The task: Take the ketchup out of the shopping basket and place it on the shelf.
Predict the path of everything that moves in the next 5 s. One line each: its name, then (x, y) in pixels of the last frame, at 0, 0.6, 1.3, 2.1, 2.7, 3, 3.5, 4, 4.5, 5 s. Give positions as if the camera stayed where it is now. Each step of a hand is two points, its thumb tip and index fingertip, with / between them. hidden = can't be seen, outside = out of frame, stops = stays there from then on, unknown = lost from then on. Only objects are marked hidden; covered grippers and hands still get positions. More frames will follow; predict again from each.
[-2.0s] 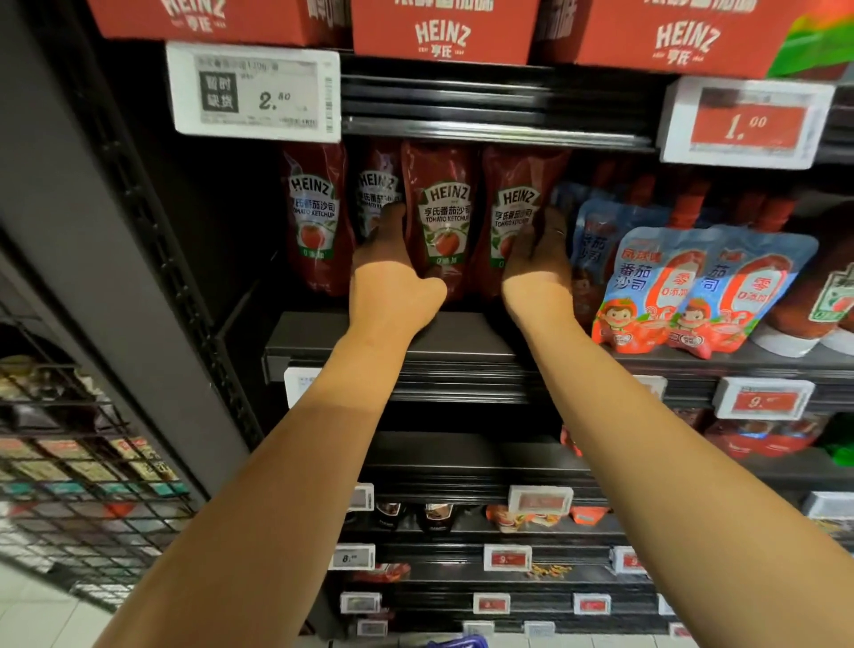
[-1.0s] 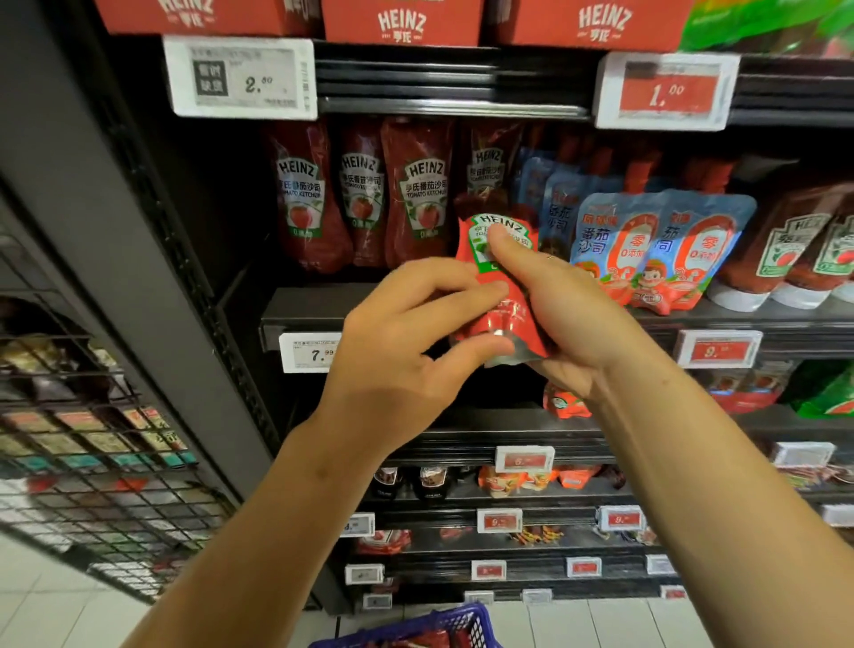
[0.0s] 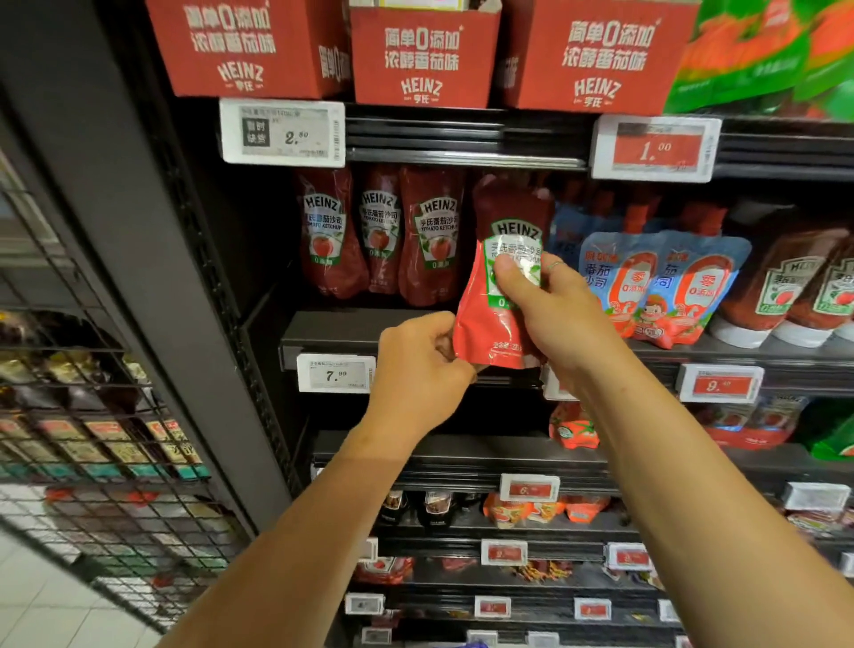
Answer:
red Heinz ketchup pouch: (508, 274) (500, 241) (492, 231) (510, 228) (511, 226) (509, 225) (489, 238) stops
left hand: (482, 350)/(463, 354) (405, 282)/(393, 238) (414, 290)/(412, 300) (416, 278)/(407, 271) (384, 274)/(305, 234) (362, 279)/(317, 248) (273, 466)/(276, 456) outside outside outside
right hand: (498, 254)/(498, 262) (493, 253)/(507, 246) (457, 253)/(521, 221) (478, 288)/(540, 218) (434, 266)/(522, 238) (441, 270)/(524, 236) (469, 408)/(472, 396) outside outside outside

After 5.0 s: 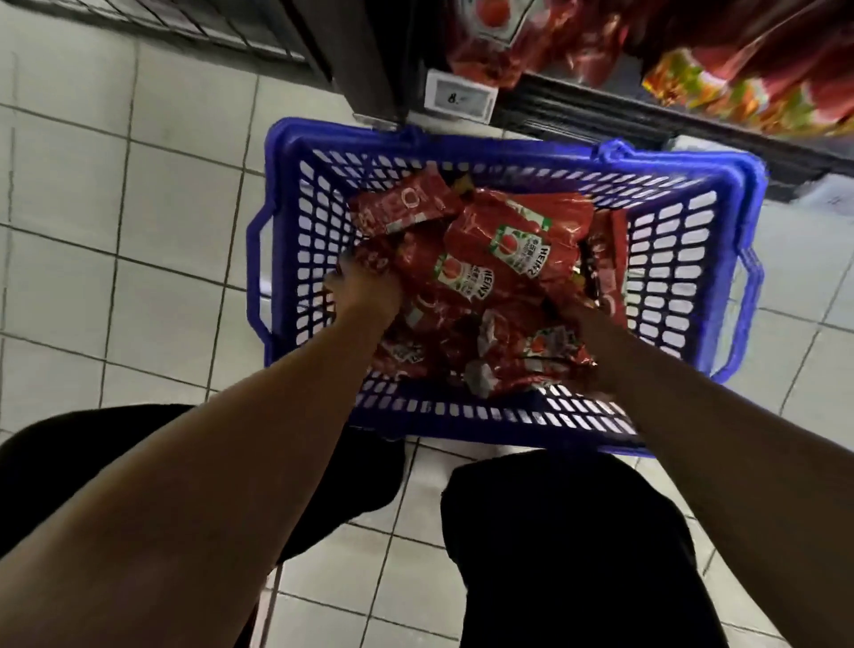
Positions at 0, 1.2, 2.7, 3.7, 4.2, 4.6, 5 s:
red Heinz ketchup pouch: (378, 267) (449, 344) hidden hidden hidden hidden hidden
red Heinz ketchup pouch: (534, 327) (570, 355) hidden hidden hidden hidden hidden
left hand: (394, 278)/(350, 263) (433, 369)/(382, 334) unknown
right hand: (544, 302)/(536, 322) (559, 334)/(552, 321) unknown

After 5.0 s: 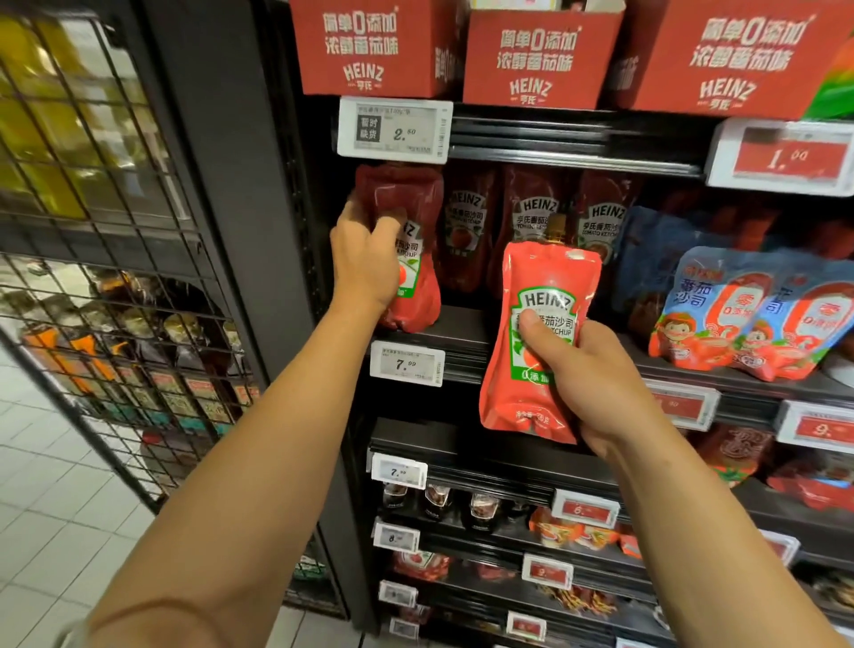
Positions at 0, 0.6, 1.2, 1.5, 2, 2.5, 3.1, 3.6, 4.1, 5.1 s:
red Heinz ketchup pouch: (404, 250) (396, 243) (396, 239) (395, 235) (395, 235) (395, 235) (397, 234) (396, 234) (391, 234) hidden
red Heinz ketchup pouch: (540, 341) (505, 258) (481, 246) (506, 265) (538, 271) (540, 266) (487, 246) (456, 238) (456, 238) hidden
left hand: (397, 220)/(405, 210) (431, 282)/(386, 260) (422, 288)/(375, 246) (478, 324)/(457, 280) (484, 319)/(486, 297) (435, 297)/(421, 273) (426, 287)/(385, 230) (421, 293)/(391, 257) (414, 290)/(381, 258) (326, 635)/(329, 631)
right hand: (524, 311)/(511, 321) (499, 242)/(495, 271) (463, 266)/(497, 313) (499, 248)/(513, 293) (524, 259)/(504, 283) (530, 270)/(527, 271) (475, 266)/(486, 296) (441, 290)/(473, 278) (440, 293)/(483, 307) outside

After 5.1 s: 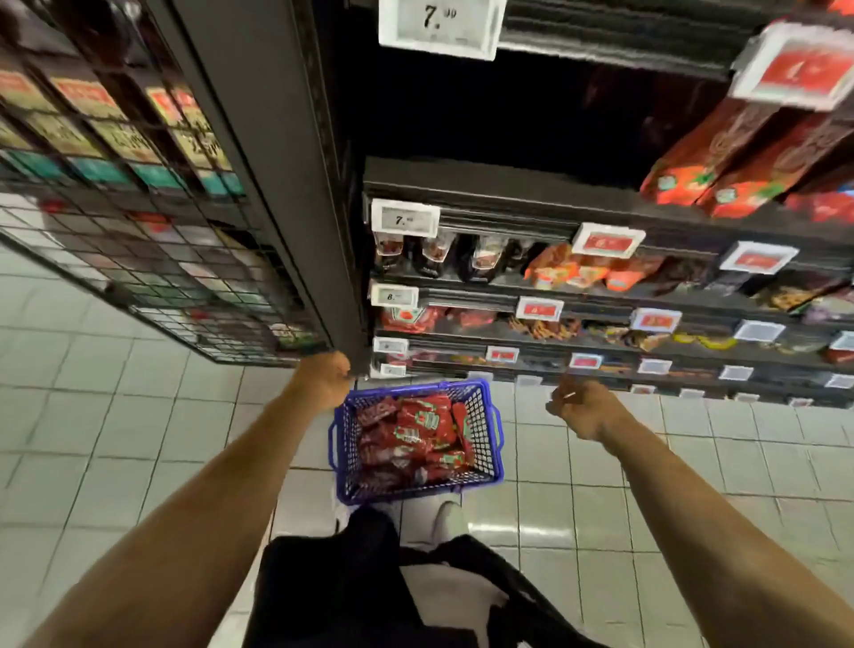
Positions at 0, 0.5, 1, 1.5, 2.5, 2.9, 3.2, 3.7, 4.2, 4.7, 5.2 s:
red Heinz ketchup pouch: hidden hidden (384, 431) (386, 420) (527, 354) (582, 279) (669, 160) (556, 55) outside outside outside
red Heinz ketchup pouch: (462, 428) (462, 428) (462, 428) (462, 418) (544, 391) (629, 315) (694, 247) (726, 118) outside outside outside
left hand: (346, 373)/(346, 371) (375, 501)/(373, 495) (398, 442)/(381, 439) (397, 421)/(377, 419) (490, 395)/(510, 394) (638, 358)/(641, 341) (662, 296)/(639, 214) (563, 83)/(564, 61) outside outside outside
right hand: (548, 401)/(550, 398) (504, 477)/(503, 480) (457, 448)/(469, 445) (463, 437)/(474, 430) (613, 379)/(590, 367) (689, 280)/(686, 233) (745, 252)/(689, 266) (738, 91)/(690, 77) outside outside outside

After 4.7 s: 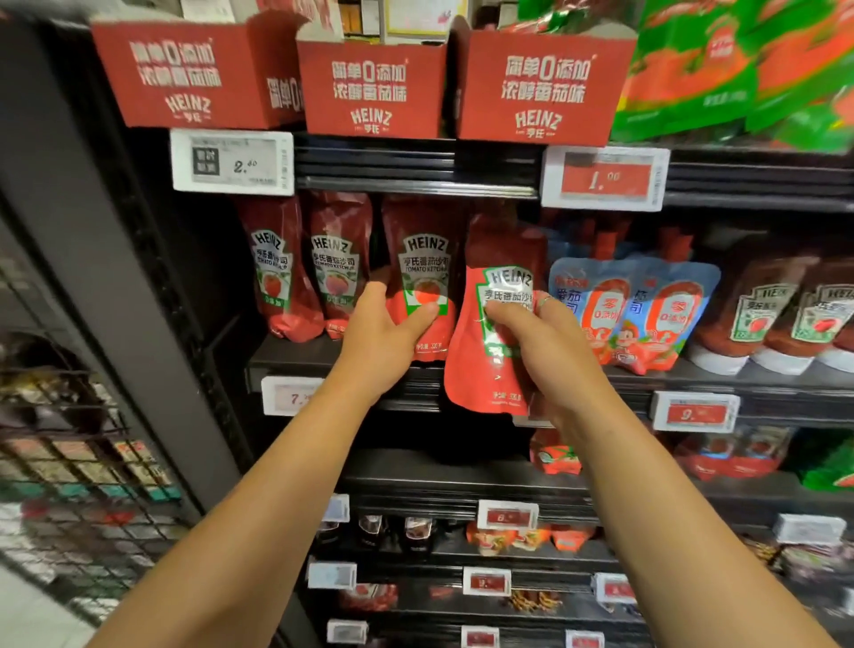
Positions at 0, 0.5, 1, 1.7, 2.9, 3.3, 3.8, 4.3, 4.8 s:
red Heinz ketchup pouch: (276, 267) (276, 267) (276, 267) (276, 267) (276, 267) (282, 259) (307, 270) stops
red Heinz ketchup pouch: (426, 278) (424, 273) (412, 267) (414, 269) (422, 273) stops
red Heinz ketchup pouch: (498, 318) (488, 297) (483, 283) (501, 282) (499, 273) (496, 269) (504, 275) stops
left hand: (438, 305)/(414, 299) (420, 303)/(398, 310) (423, 302)/(390, 317) (406, 309)/(384, 313) (369, 304)/(326, 283) (362, 320)/(277, 298) (311, 356)/(282, 312) (249, 534)/(255, 518) outside
right hand: (487, 303)/(485, 303) (478, 277)/(486, 286) (435, 285)/(492, 273) (443, 289)/(529, 249) (441, 310)/(502, 292) (411, 323)/(482, 294) (430, 353)/(476, 313) (454, 513)/(456, 493) outside

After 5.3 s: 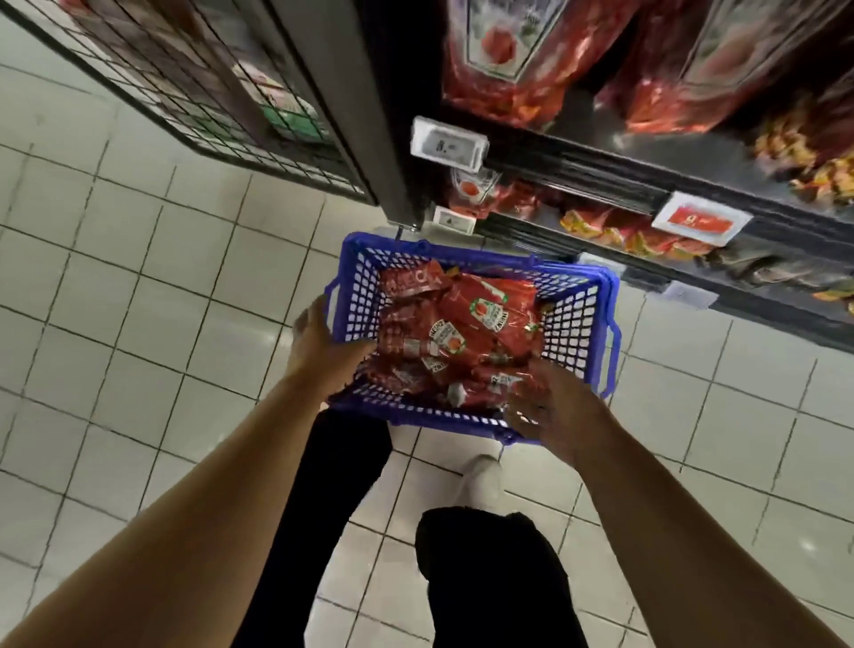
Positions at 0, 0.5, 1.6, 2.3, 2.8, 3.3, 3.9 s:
red Heinz ketchup pouch: (414, 279) (424, 279) (382, 399) hidden hidden hidden hidden
red Heinz ketchup pouch: (486, 311) (483, 309) (610, 466) hidden hidden hidden hidden
left hand: (376, 343)/(333, 299) (429, 298)/(408, 268) (369, 319)/(451, 332) unknown
right hand: (521, 367)/(516, 375) (485, 294)/(480, 305) (577, 459)/(554, 414) unknown

